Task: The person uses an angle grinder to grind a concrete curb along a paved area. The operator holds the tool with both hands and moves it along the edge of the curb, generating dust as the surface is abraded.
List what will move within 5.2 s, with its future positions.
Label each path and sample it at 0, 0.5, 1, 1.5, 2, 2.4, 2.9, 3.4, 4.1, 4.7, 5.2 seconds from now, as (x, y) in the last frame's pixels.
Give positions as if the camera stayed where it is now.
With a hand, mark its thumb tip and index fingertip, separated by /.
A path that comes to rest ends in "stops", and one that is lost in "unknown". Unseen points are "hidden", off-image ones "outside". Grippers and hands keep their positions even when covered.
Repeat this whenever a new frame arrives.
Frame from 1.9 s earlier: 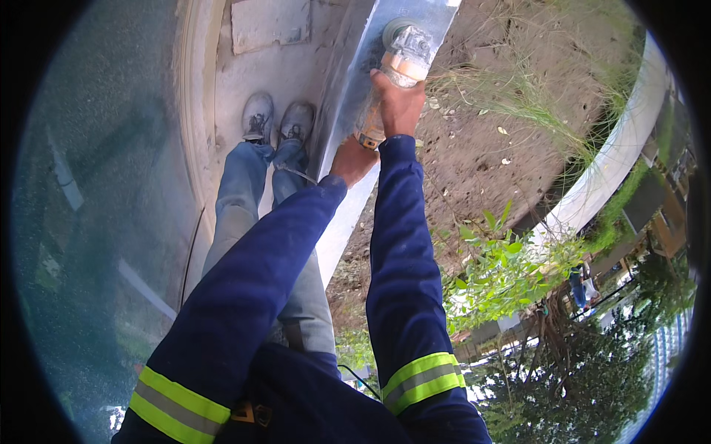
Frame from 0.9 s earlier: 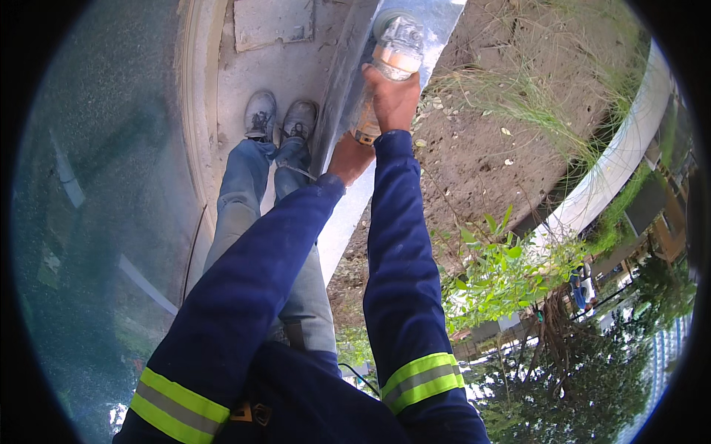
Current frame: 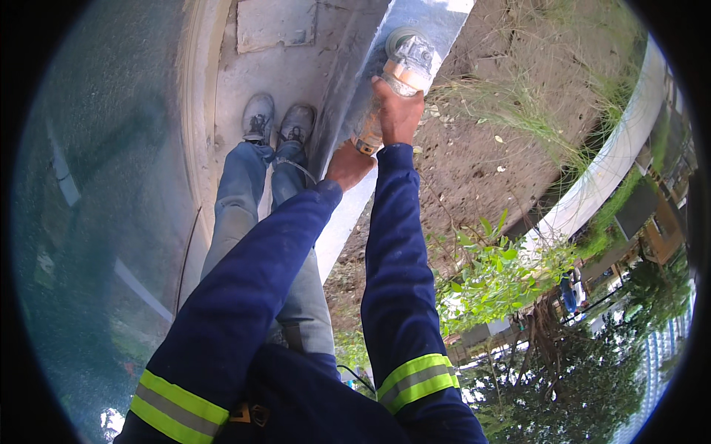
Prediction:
dusty orange corded angle grinder: (396, 91) (400, 81) (396, 76) (389, 78) (386, 80) (397, 74) (406, 64) (408, 59) (408, 62) (414, 61) (401, 52)
left hand: (377, 156)/(359, 151) (381, 144)/(365, 143) (383, 139)/(368, 136) (378, 141)/(365, 142) (376, 144)/(364, 140) (377, 142)/(369, 137) (384, 131)/(370, 126) (385, 126)/(371, 124) (382, 130)/(373, 124) (385, 131)/(376, 123) (377, 128)/(373, 119)
right hand: (376, 78)/(399, 78) (383, 66)/(404, 68) (378, 63)/(401, 65) (371, 66)/(398, 67) (367, 68)/(394, 69) (381, 60)/(402, 60) (388, 48)/(413, 54) (389, 44)/(414, 52) (390, 44)/(413, 49) (396, 44)/(417, 48) (381, 40)/(406, 41)

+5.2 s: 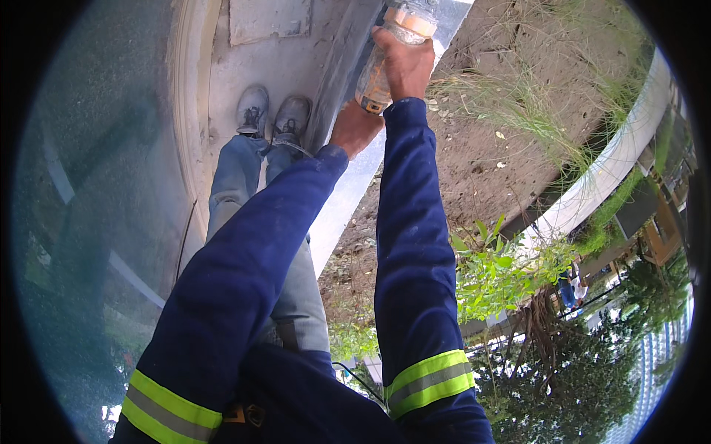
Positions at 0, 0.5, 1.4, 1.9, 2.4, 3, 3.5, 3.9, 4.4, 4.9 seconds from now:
dusty orange corded angle grinder: (398, 44) (372, 88) (403, 37) (374, 94) (404, 31) (373, 98) (408, 27) (378, 91) (364, 113) (377, 126)
left hand: (372, 123)/(369, 114) (368, 155)/(358, 144) (379, 115)/(372, 106) (358, 162)/(352, 150) (382, 110)/(373, 99) (359, 165)/(351, 154) (381, 108)/(373, 100) (360, 162)/(349, 147) (361, 178)/(340, 163) (237, 250)/(207, 209)
right hand: (377, 32)/(404, 34) (352, 78)/(385, 75) (385, 23)/(403, 24) (349, 85)/(380, 81) (385, 17)/(405, 17) (350, 86)/(380, 81) (386, 16)/(404, 17) (356, 79)/(384, 76) (343, 105)/(373, 103) (364, 109)/(387, 106)

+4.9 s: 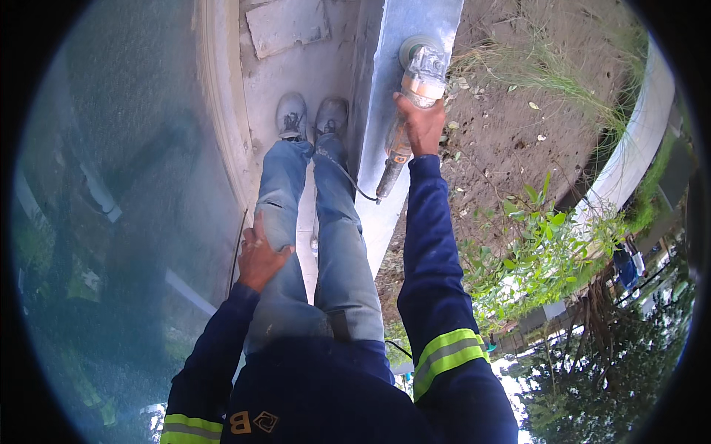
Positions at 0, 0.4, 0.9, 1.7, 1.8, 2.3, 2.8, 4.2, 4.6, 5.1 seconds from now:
dusty orange corded angle grinder: (413, 109) (405, 99) (407, 92) (410, 100) (408, 98) (407, 90) (410, 82) (413, 65) (413, 63) (412, 74)
left hand: (290, 246)/(258, 209) (287, 224)/(257, 206) (286, 217)/(261, 206) stops
right hand: (397, 93)/(419, 89) (385, 86)/(412, 79) (388, 80)/(414, 72) (391, 81)/(416, 74) (388, 81)/(413, 74) (388, 74)/(414, 67) (391, 65)/(415, 58) (394, 49)/(416, 43) (393, 48)/(418, 43) (391, 56)/(416, 49)

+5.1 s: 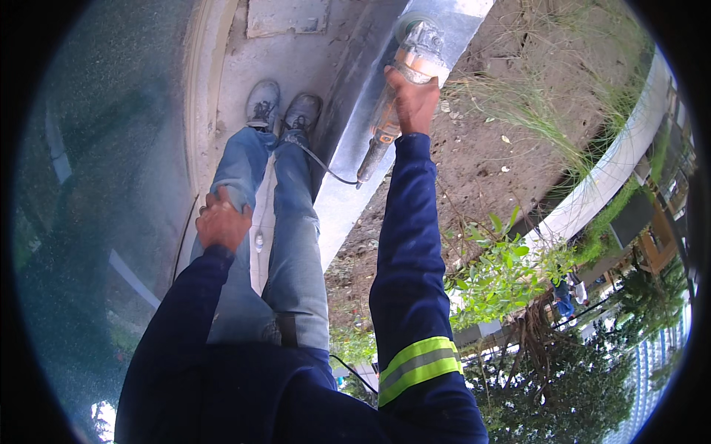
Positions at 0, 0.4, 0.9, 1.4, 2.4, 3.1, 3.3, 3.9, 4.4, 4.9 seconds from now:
dusty orange corded angle grinder: (403, 88) (412, 71) (399, 87) (406, 100) (405, 88) (395, 100) (387, 100) (390, 98) (384, 120) (385, 128)
right hand: (389, 66)/(413, 65) (397, 51)/(420, 49) (384, 70)/(409, 68) (399, 79)/(417, 83) (395, 71)/(417, 73) (385, 81)/(408, 83) (376, 83)/(401, 87) (378, 80)/(403, 81) (375, 102)/(398, 99) (374, 109)/(397, 106)

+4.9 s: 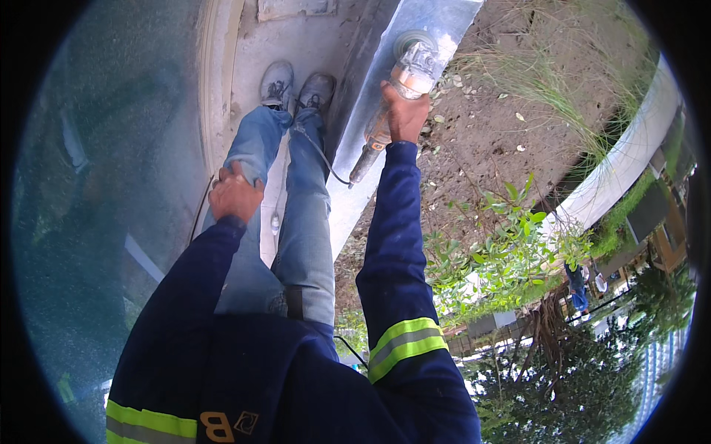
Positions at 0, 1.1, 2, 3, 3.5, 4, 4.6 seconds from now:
dusty orange corded angle grinder: (397, 100) (397, 100) (395, 86) (391, 115) (396, 120) (374, 97) (382, 98)
right hand: (385, 80)/(408, 79) (384, 81)/(408, 78) (382, 67)/(406, 67) (381, 95)/(403, 92) (387, 101)/(408, 105) (359, 84)/(388, 92) (367, 85)/(396, 91)

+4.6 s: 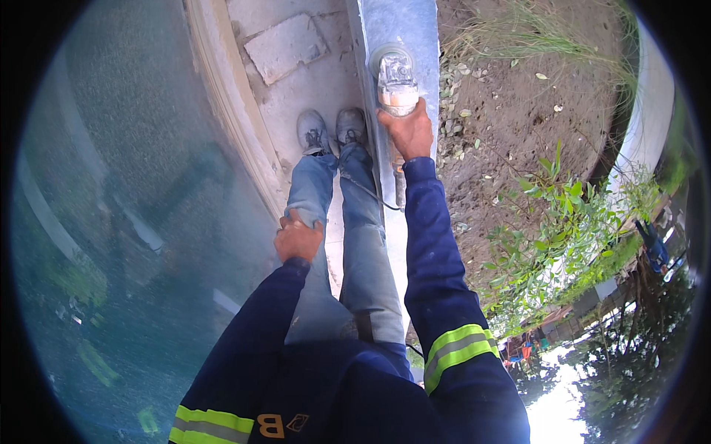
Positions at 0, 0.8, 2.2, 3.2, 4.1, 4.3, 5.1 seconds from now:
dusty orange corded angle grinder: (399, 118) (411, 116) (407, 105) (410, 117) (418, 111) (414, 120) (420, 98)
right hand: (379, 112)/(410, 104) (389, 104)/(418, 98) (386, 95)/(412, 85) (390, 108)/(417, 97) (398, 101)/(423, 91) (393, 112)/(420, 100) (399, 84)/(426, 77)

